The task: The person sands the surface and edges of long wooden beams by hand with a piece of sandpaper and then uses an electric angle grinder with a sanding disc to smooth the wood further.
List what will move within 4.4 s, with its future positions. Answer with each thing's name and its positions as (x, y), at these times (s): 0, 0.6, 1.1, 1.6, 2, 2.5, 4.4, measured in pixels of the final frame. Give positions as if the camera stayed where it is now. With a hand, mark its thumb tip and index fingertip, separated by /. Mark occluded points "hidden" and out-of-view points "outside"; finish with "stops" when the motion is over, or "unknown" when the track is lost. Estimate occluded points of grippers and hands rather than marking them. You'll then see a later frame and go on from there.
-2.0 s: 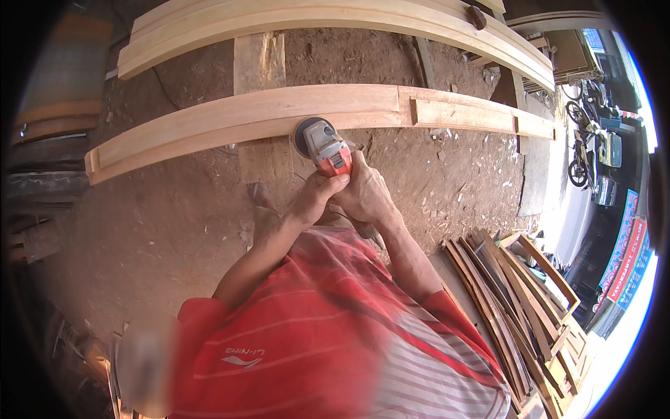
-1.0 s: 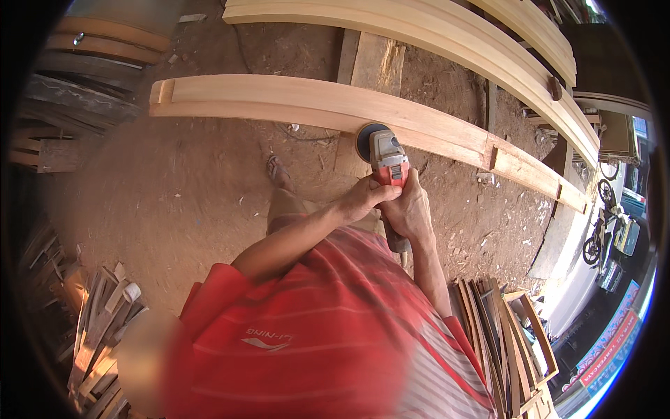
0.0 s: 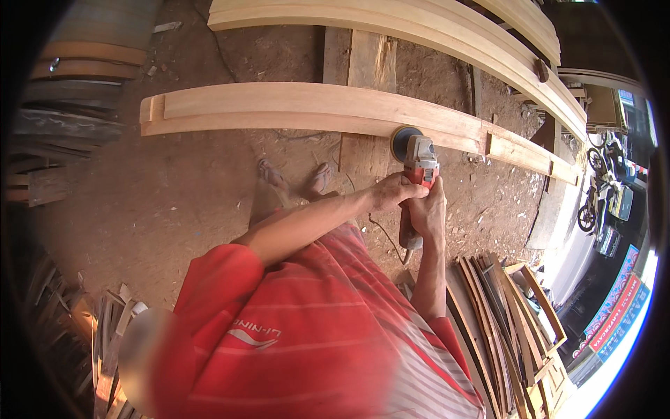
red and grey angle grinder with sanding disc: (421, 173) (263, 162) (185, 155) (225, 155) (319, 162) (312, 168) (271, 159)
left hand: (422, 192)/(429, 193) (268, 181)/(285, 176) (189, 168)/(204, 160) (228, 168)/(245, 159) (323, 182)/(338, 179) (310, 186)/(327, 184) (278, 176)/(296, 175)
right hand: (402, 186)/(421, 184) (255, 182)/(281, 170) (183, 175)/(201, 161) (225, 176)/(246, 162) (309, 183)/(333, 175) (293, 186)/(318, 179) (266, 179)/(291, 178)

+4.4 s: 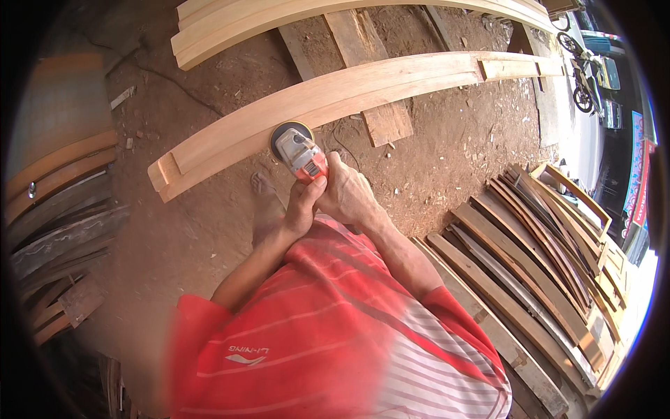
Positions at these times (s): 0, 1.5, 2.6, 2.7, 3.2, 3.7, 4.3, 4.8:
red and grey angle grinder with sanding disc: (309, 164) (456, 116) (449, 120) (449, 118) (500, 109) (504, 86) (497, 79) (499, 71)
left hand: (325, 176)/(338, 169) (465, 127)/(467, 124) (463, 130)/(465, 128) (464, 129)/(466, 129) (509, 121)/(510, 119) (512, 94)/(512, 93) (507, 83)/(508, 85) (506, 82)/(507, 84)
right hand: (314, 184)/(335, 173) (454, 129)/(461, 124) (452, 133)/(458, 126) (452, 133)/(458, 126) (494, 117)/(500, 118) (505, 95)/(506, 91) (499, 89)/(499, 82) (499, 84)/(500, 80)

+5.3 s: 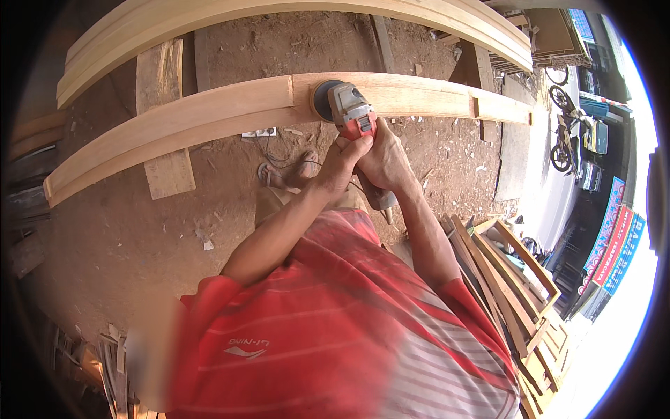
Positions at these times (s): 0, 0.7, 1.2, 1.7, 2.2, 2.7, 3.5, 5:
red and grey angle grinder with sanding disc: (357, 122) (455, 114) (459, 114) (356, 105) (360, 117) (421, 124) (474, 118) (431, 130)
left hand: (368, 140)/(379, 138) (462, 127)/(462, 128) (467, 129)/(468, 134) (366, 119)/(377, 118) (368, 135)/(381, 141) (427, 136)/(433, 146) (485, 128)/(481, 129) (441, 142)/(444, 143)
right hand: (347, 143)/(367, 132) (446, 122)/(450, 124) (452, 120)/(454, 121) (341, 123)/(369, 122) (346, 133)/(370, 130) (409, 136)/(418, 139) (468, 124)/(469, 124) (420, 139)/(431, 142)

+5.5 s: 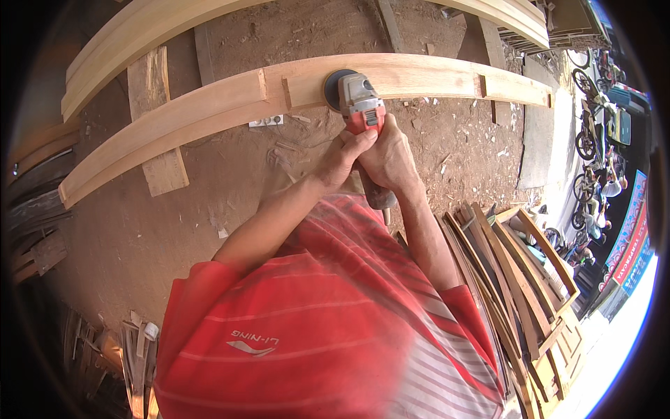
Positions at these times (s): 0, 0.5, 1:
red and grey angle grinder with sanding disc: (365, 116) (334, 113) (383, 98)
left hand: (373, 131)/(388, 128) (342, 127)/(360, 122) (386, 113)/(398, 115)
right hand: (349, 133)/(378, 130) (324, 134)/(356, 127) (364, 114)/(389, 115)

